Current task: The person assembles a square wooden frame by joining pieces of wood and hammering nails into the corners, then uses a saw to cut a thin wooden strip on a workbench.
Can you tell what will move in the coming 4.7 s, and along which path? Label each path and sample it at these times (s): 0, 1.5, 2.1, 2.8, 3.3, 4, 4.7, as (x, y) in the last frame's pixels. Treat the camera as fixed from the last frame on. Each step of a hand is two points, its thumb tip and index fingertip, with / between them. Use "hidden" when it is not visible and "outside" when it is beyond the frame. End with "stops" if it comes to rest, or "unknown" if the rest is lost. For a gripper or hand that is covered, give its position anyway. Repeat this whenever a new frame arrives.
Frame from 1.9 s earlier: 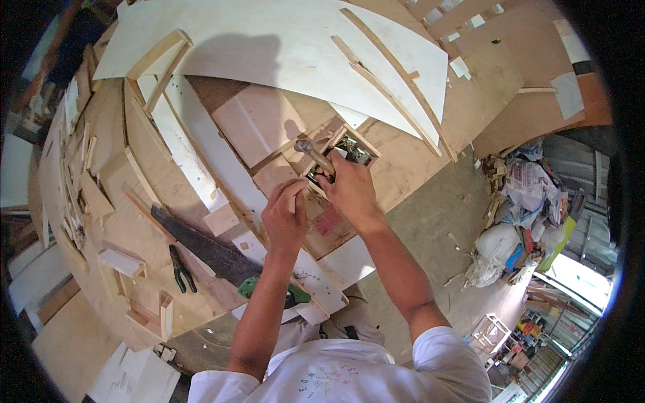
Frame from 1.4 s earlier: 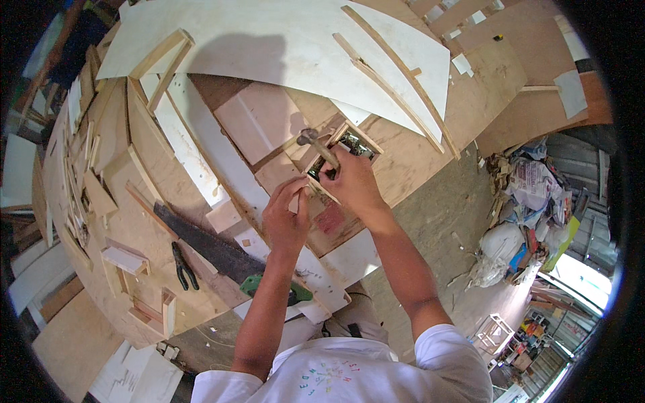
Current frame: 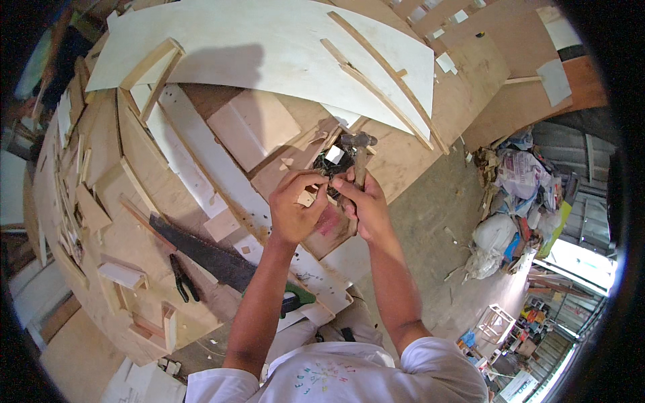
wooden-handled hammer: (360, 161) (133, 307) (135, 295) (136, 303) (136, 313) stops
L-shaped wooden frame half with smooth pale edges: (121, 282) (121, 282) (121, 282) (160, 342) stops
small metal nail: (329, 182) (143, 325) (139, 314) stops
left hand: (323, 189)/(323, 179) (141, 330)/(137, 326) (140, 317)/(135, 316) (142, 316)/(139, 315) (143, 315)/(138, 314) (144, 315)/(140, 314) (145, 316)/(131, 313)
right hand: (337, 181)/(352, 180) (143, 328)/(141, 315) (143, 313)/(140, 297) (144, 315)/(142, 305) (139, 316)/(136, 308) (140, 315)/(138, 307) (140, 312)/(135, 303)

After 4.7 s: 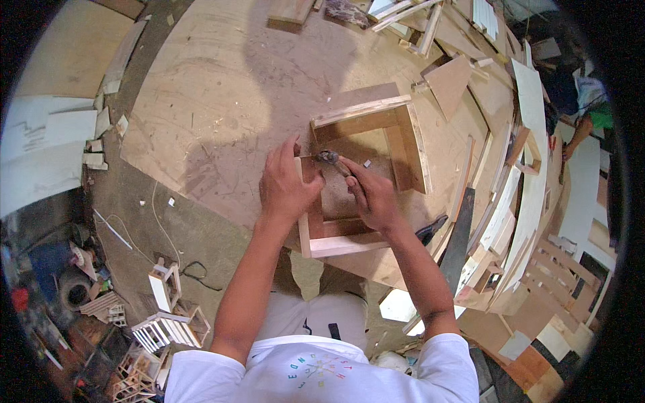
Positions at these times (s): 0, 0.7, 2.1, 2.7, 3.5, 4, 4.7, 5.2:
wooden-handled hammer: (337, 164) (327, 167) (326, 168) (356, 158) (426, 208) (425, 216) (432, 196) (427, 198)
L-shaped wooden frame half with smooth pale edges: (319, 234) (321, 234) (320, 234) (320, 234) (325, 219) (333, 216) (344, 202) (339, 206)
L-shaped wooden frame half with layered edges: (399, 114) (399, 114) (399, 114) (399, 114) (399, 114) (399, 114) (405, 102) (404, 104)
left hand: (310, 171)/(295, 140) (305, 178)/(283, 148) (302, 177)/(284, 148) (304, 180)/(286, 147) (310, 162)/(291, 127) (311, 160)/(290, 135) (277, 104)/(321, 95) (272, 97)/(320, 105)
right hand: (348, 179)/(343, 157) (346, 181)/(336, 155) (343, 187)/(335, 156) (363, 176)/(363, 146) (404, 211)/(422, 207) (391, 222)/(417, 212) (396, 212)/(425, 184) (397, 214)/(418, 189)

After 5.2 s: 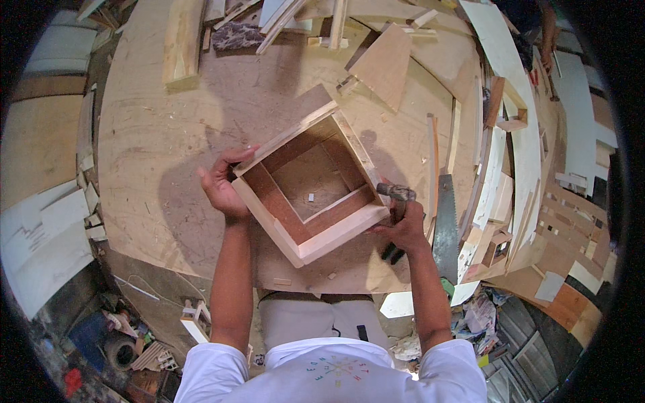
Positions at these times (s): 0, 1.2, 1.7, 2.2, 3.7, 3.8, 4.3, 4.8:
wooden-handled hammer: (398, 200) (393, 217) (398, 195) (399, 190) (294, 165) stops
L-shaped wooden frame half with layered edges: (331, 119) (329, 117) (323, 110) (324, 108) (333, 106) stops
left hand: (195, 171)/(245, 155) (199, 165)/(242, 154) (207, 161)/(250, 147) (202, 170)/(238, 157) (218, 156)/(253, 150) stops
right hand: (370, 226)/(385, 193) (387, 206)/(389, 199) (387, 197)/(388, 179) (387, 195)/(392, 178) (310, 175)/(302, 158) (309, 172)/(302, 157) (311, 173)/(304, 159) (315, 173)/(307, 159)

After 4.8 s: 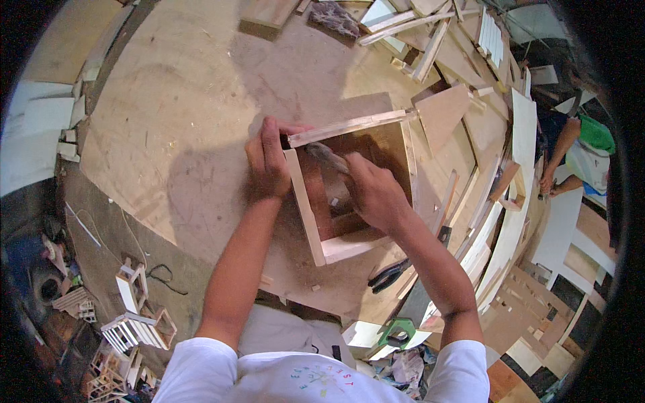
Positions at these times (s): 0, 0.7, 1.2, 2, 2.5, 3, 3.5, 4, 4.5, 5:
wooden-handled hammer: (334, 159) (340, 160) (332, 159) (340, 157) (341, 161) (329, 160) (320, 161) (328, 156) (335, 166) (418, 246)
left hand: (263, 116)/(299, 131) (262, 117)/(298, 132) (263, 116)/(299, 132) (262, 118)/(298, 132) (263, 116)/(296, 133) (261, 119)/(295, 132) (260, 117)/(294, 130) (256, 118)/(286, 131) (258, 118)/(284, 128) (396, 154)/(383, 117)
right hand: (348, 181)/(348, 164) (352, 183)/(355, 168) (348, 183)/(352, 170) (348, 179)/(354, 167) (352, 178)/(353, 167) (349, 180)/(351, 172) (343, 178)/(347, 173) (343, 180)/(348, 172) (340, 192)/(350, 180) (391, 240)/(403, 243)

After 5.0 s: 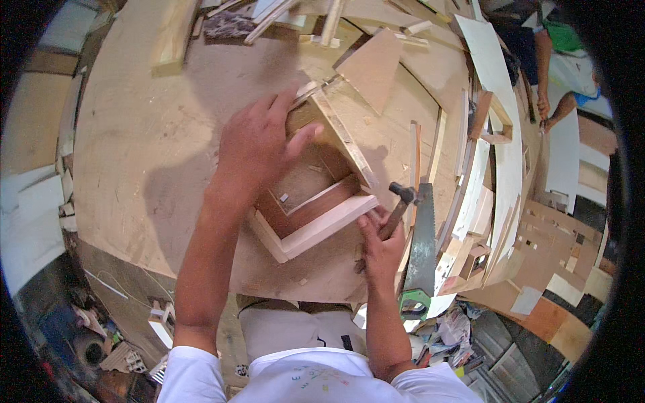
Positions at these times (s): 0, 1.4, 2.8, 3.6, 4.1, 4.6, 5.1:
wooden-handled hammer: (394, 214) (394, 183) (364, 206) (367, 202) (344, 176) (352, 168) (345, 225)
L-shaped wooden frame half with smooth pale edges: (285, 238) (281, 234) (238, 229) (229, 198) (207, 174) (199, 160) (222, 132)
L-shaped wooden frame half with layered edges: (312, 103) (319, 111) (301, 113) (318, 101) (323, 142) (318, 151) (314, 209)
left hand: (319, 130)/(295, 98) (343, 135)/(335, 84) (308, 228)/(313, 182) (298, 251)/(242, 228) (296, 255)/(226, 226) (283, 231)/(227, 210) (257, 231)/(213, 207)
right hand: (360, 216)/(377, 215) (355, 210)/(371, 177) (329, 222)/(347, 201) (336, 204)/(347, 206) (307, 193)/(337, 184) (324, 174)/(345, 170) (308, 227)/(333, 229)

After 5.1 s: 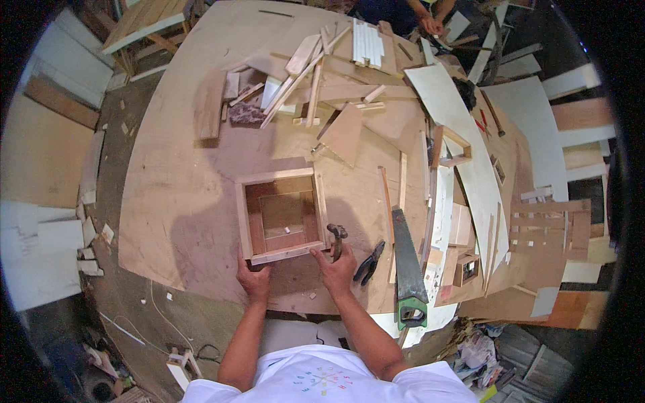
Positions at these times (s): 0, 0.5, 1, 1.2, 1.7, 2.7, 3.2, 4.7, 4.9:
wooden-handled hammer: (338, 244) (345, 249) (342, 262) (342, 262) (342, 262) (342, 262) (341, 247) (331, 231) (321, 236)
black pliers: (370, 263) (370, 263) (372, 260) (374, 259) (460, 222) (473, 207) (473, 207) hidden hidden
L-shaped wooden frame half with smooth pale edges: (249, 187) (253, 189) (253, 189) (253, 189) (253, 189) (253, 189) (253, 189) (252, 214) (251, 203)
L-shaped wooden frame half with layered edges: (315, 238) (319, 237) (319, 237) (319, 237) (319, 237) (319, 237) (319, 237) (309, 212) (309, 216)
left hand: (275, 261)/(240, 244) (278, 271)/(252, 250) (321, 284)/(329, 276) (349, 278)/(351, 272) (431, 236)/(433, 229) (408, 258)/(411, 249) (276, 272)/(238, 256) (247, 236)/(238, 226) (235, 214)/(237, 211)
right hand: (313, 252)/(332, 254) (337, 261)/(347, 251) (352, 264)/(374, 252) (352, 263)/(377, 250) (442, 224)/(457, 219) (432, 219)/(434, 215) (332, 267)/(344, 259) (312, 245)/(321, 253) (302, 247)/(310, 253)

